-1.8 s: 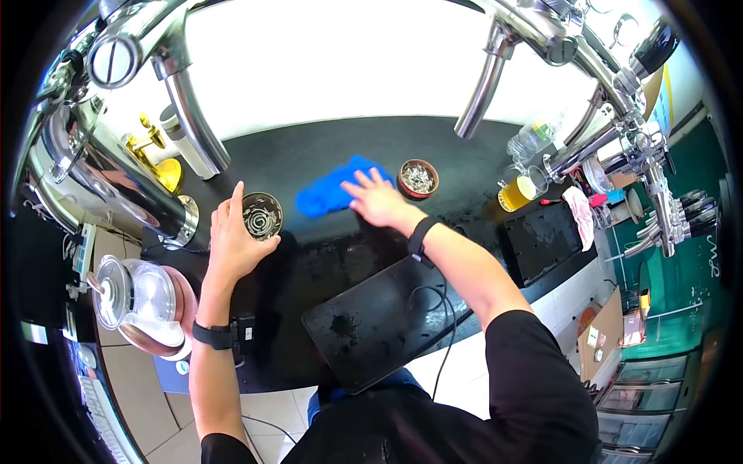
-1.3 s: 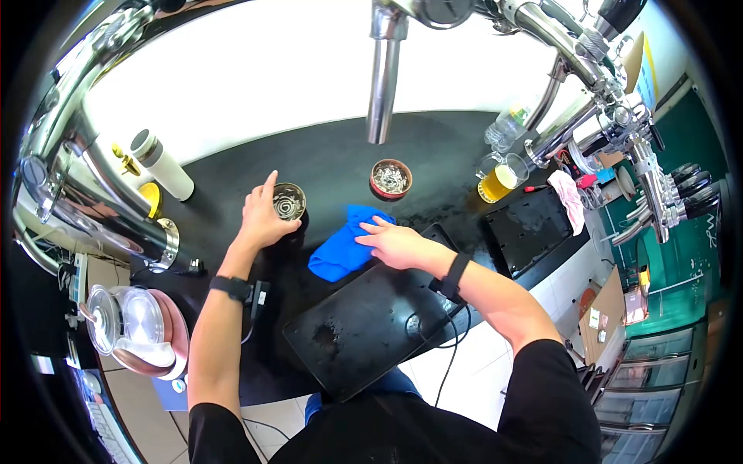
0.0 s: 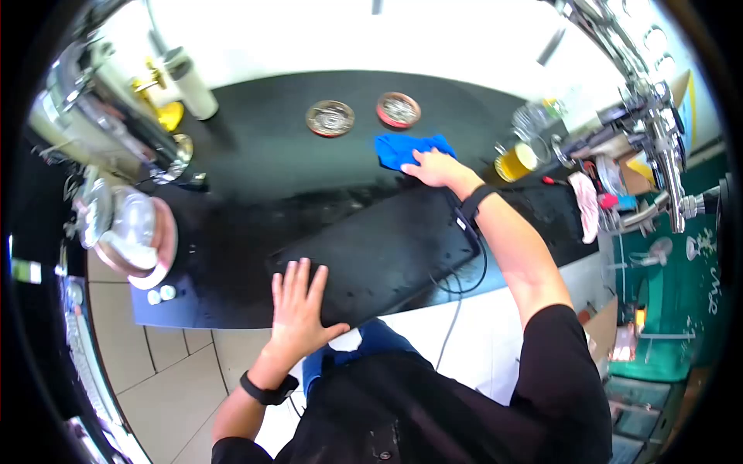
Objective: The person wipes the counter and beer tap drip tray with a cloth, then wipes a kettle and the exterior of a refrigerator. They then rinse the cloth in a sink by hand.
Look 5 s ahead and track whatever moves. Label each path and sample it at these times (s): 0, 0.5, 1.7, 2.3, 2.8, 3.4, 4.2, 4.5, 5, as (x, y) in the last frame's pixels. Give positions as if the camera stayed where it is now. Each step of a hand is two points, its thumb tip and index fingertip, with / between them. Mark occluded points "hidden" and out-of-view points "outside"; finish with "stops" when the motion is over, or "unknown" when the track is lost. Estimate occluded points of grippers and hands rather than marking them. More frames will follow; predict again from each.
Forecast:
blue cloth: (409, 150) (251, 199) (308, 306) (221, 205) (209, 256) (209, 256) (200, 253) (206, 285) (154, 291)
white and blue bottle cap: (154, 297) (154, 297) (154, 297) (154, 297) (151, 300) (184, 303) (306, 284) stops
white and blue bottle cap: (168, 292) (168, 292) (168, 292) (168, 292) (168, 292) (202, 299) (331, 284) (337, 283) (337, 283)
left hand: (340, 324)/(323, 266) (296, 342)/(290, 325) (287, 324)/(273, 306) (149, 315)/(137, 304) (154, 304)/(144, 291) (184, 308)/(177, 290) (233, 261)/(222, 240) (213, 301)/(205, 275) (141, 286)/(132, 264)
right hand: (402, 167)/(414, 152) (239, 223)/(257, 208) (329, 318)/(326, 294) (222, 219)/(221, 200) (167, 306)/(164, 286) (190, 306)/(194, 291) (311, 275)/(325, 254) (133, 275)/(138, 247) (129, 259)/(130, 246)

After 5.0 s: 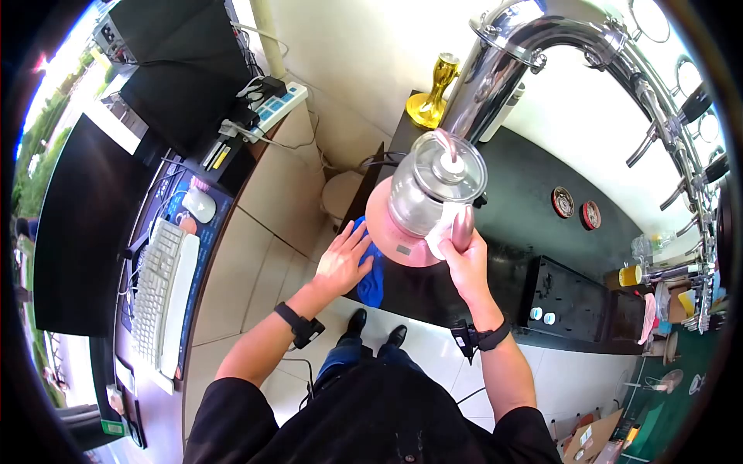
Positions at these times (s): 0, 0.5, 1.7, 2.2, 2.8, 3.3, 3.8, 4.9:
blue cloth: (369, 267) (369, 287) (508, 193) (502, 147) (497, 238) (380, 284) (362, 235) (453, 285)
glass kettle with pink base: (426, 200) (427, 197) (428, 195) (428, 195) (428, 195) (428, 195) (426, 195) (526, 258)
left hand: (371, 257)/(372, 230) (394, 307)/(401, 280) (522, 199)/(520, 179) (521, 155)/(517, 135) (508, 253)/(513, 230) (380, 305)/(390, 282) (354, 217)/(364, 200) (439, 277)/(462, 264)
right hand: (440, 236)/(443, 224) (443, 232)/(442, 229) (559, 342)/(562, 342) (560, 365)/(562, 367) (562, 336)/(565, 337) (513, 316)/(519, 295) (440, 229)/(449, 229) (543, 294)/(542, 298)

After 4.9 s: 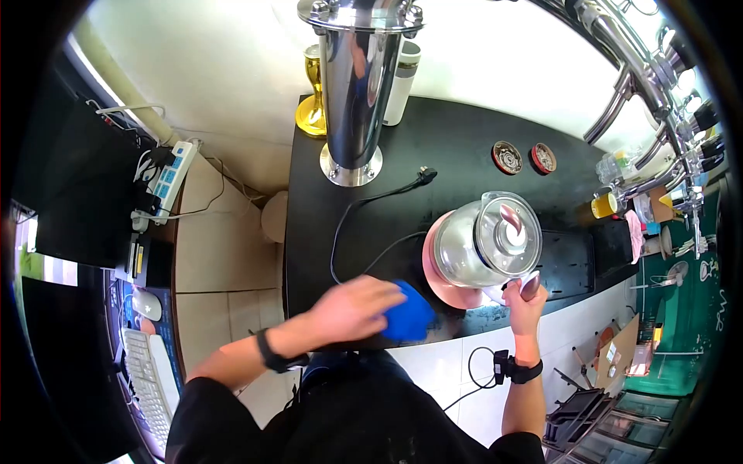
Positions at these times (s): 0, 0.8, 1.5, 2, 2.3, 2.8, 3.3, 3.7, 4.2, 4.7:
blue cloth: (401, 311) (416, 169) (405, 186) (344, 278) (329, 186) (317, 158) (348, 305) (375, 243) (422, 318) (333, 319)
left hand: (380, 313)/(400, 293) (421, 178)/(432, 152) (415, 202)/(421, 171) (342, 321)/(362, 307) (316, 194)/(321, 172) (313, 161)/(315, 138) (342, 333)/(360, 313) (403, 282)/(410, 254) (442, 341)/(454, 323) (342, 349)/(333, 320)

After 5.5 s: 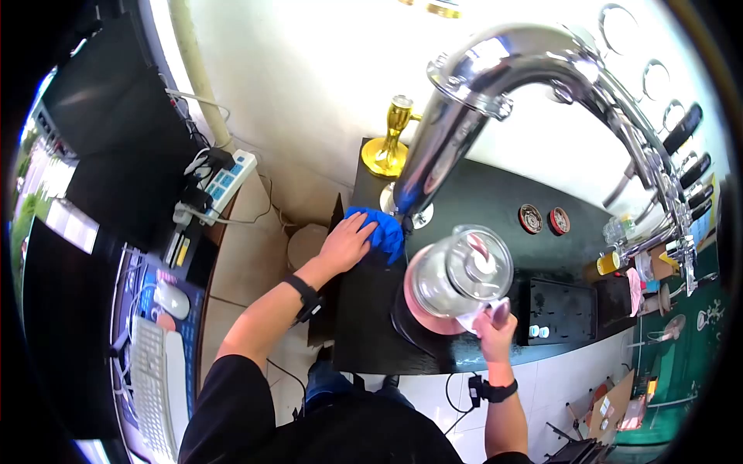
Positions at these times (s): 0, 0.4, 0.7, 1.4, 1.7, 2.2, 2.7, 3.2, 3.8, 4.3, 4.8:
blue cloth: (377, 232) (361, 128) (387, 153) (398, 148) (422, 154) (395, 147) (405, 145) (373, 140) (376, 185) (372, 251) (369, 276)
small gold beer tap: (390, 143) (390, 143) (399, 141) (405, 140) (437, 143) (473, 171) stops
left hand: (368, 241)/(374, 221) (362, 125)/(361, 114) (386, 155)/(380, 135) (405, 143)/(401, 123) (426, 153)/(431, 130) (384, 154)/(394, 146) (420, 168)/(433, 162) (396, 163)/(402, 157) (365, 214)/(375, 203) (373, 292)/(381, 277) (370, 305)/(370, 291)
right hand: (478, 310)/(479, 315) (485, 318)/(490, 316) (484, 327)/(491, 323) (484, 317)/(487, 318) (485, 316)/(491, 315) (479, 325)/(483, 322) (481, 327)/(482, 323) (480, 327)/(483, 320) (486, 340)/(496, 301) (519, 231)/(516, 219) (510, 162)/(510, 156)

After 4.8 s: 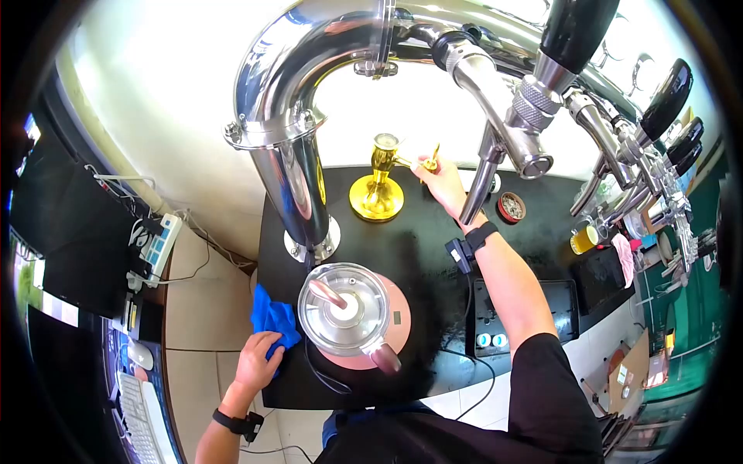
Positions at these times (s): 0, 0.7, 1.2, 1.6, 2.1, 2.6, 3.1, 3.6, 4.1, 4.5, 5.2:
blue cloth: (274, 320) (239, 293) (246, 270) (251, 278) (249, 286) (252, 291) (276, 292) (269, 338) (348, 389) (441, 366) (428, 440)
small gold beer tap: (378, 183) (367, 175) (344, 176) (327, 177) (307, 178) (307, 178) (307, 178) (307, 178) (307, 178) (307, 178) hidden
white thermos bottle: (478, 181) (478, 181) (478, 181) (461, 180) (458, 204) (390, 158) (384, 164) (375, 169) stops
left hand: (280, 347)/(277, 334) (230, 280)/(229, 268) (247, 254)/(249, 248) (248, 266)/(249, 260) (246, 273)/(245, 267) (247, 278)/(248, 270) (302, 323)/(299, 298) (298, 369)/(285, 346) (380, 399)/(370, 387) (446, 391)/(457, 378) (435, 445)/(419, 441)
right hand: (414, 162)/(417, 153) (389, 166)/(392, 158) (334, 158)/(333, 156) (450, 182)/(451, 155) (445, 187)/(481, 190) (385, 155)/(407, 140) (382, 162)/(402, 136) (473, 236)/(486, 215) (538, 363)/(544, 341) (536, 394)/(538, 382) (433, 438)/(425, 425)

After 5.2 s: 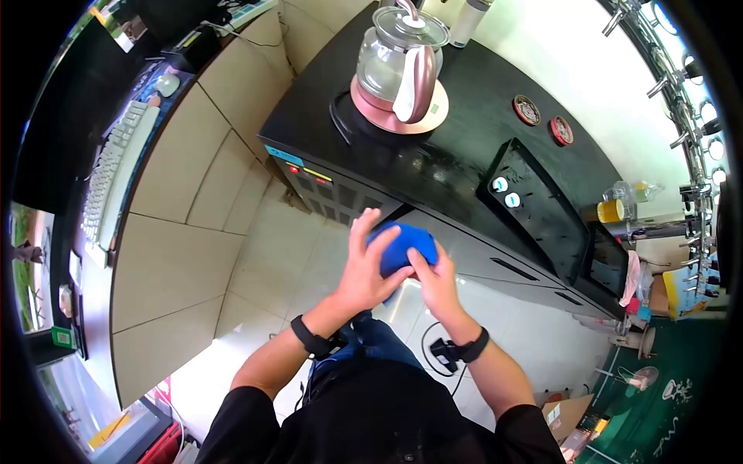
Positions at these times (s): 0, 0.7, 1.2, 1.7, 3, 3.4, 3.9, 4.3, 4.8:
blue cloth: (404, 248) (493, 247) (491, 252) (482, 255) (364, 207) (355, 202) (390, 220) (352, 209) (344, 212)
left hand: (405, 265)/(400, 225) (476, 255)/(492, 246) (494, 259)/(474, 244) (487, 253)/(475, 244) (367, 199)/(353, 193) (354, 202)/(337, 187) (380, 223)/(386, 213) (356, 210)/(346, 202) (348, 217)/(337, 206)
right hand: (410, 248)/(408, 232) (501, 309)/(497, 300) (529, 318)/(526, 314) (521, 339)/(519, 335) (490, 301)/(492, 291) (487, 246)/(499, 237) (470, 240)/(484, 243) (443, 249)/(454, 246) unknown

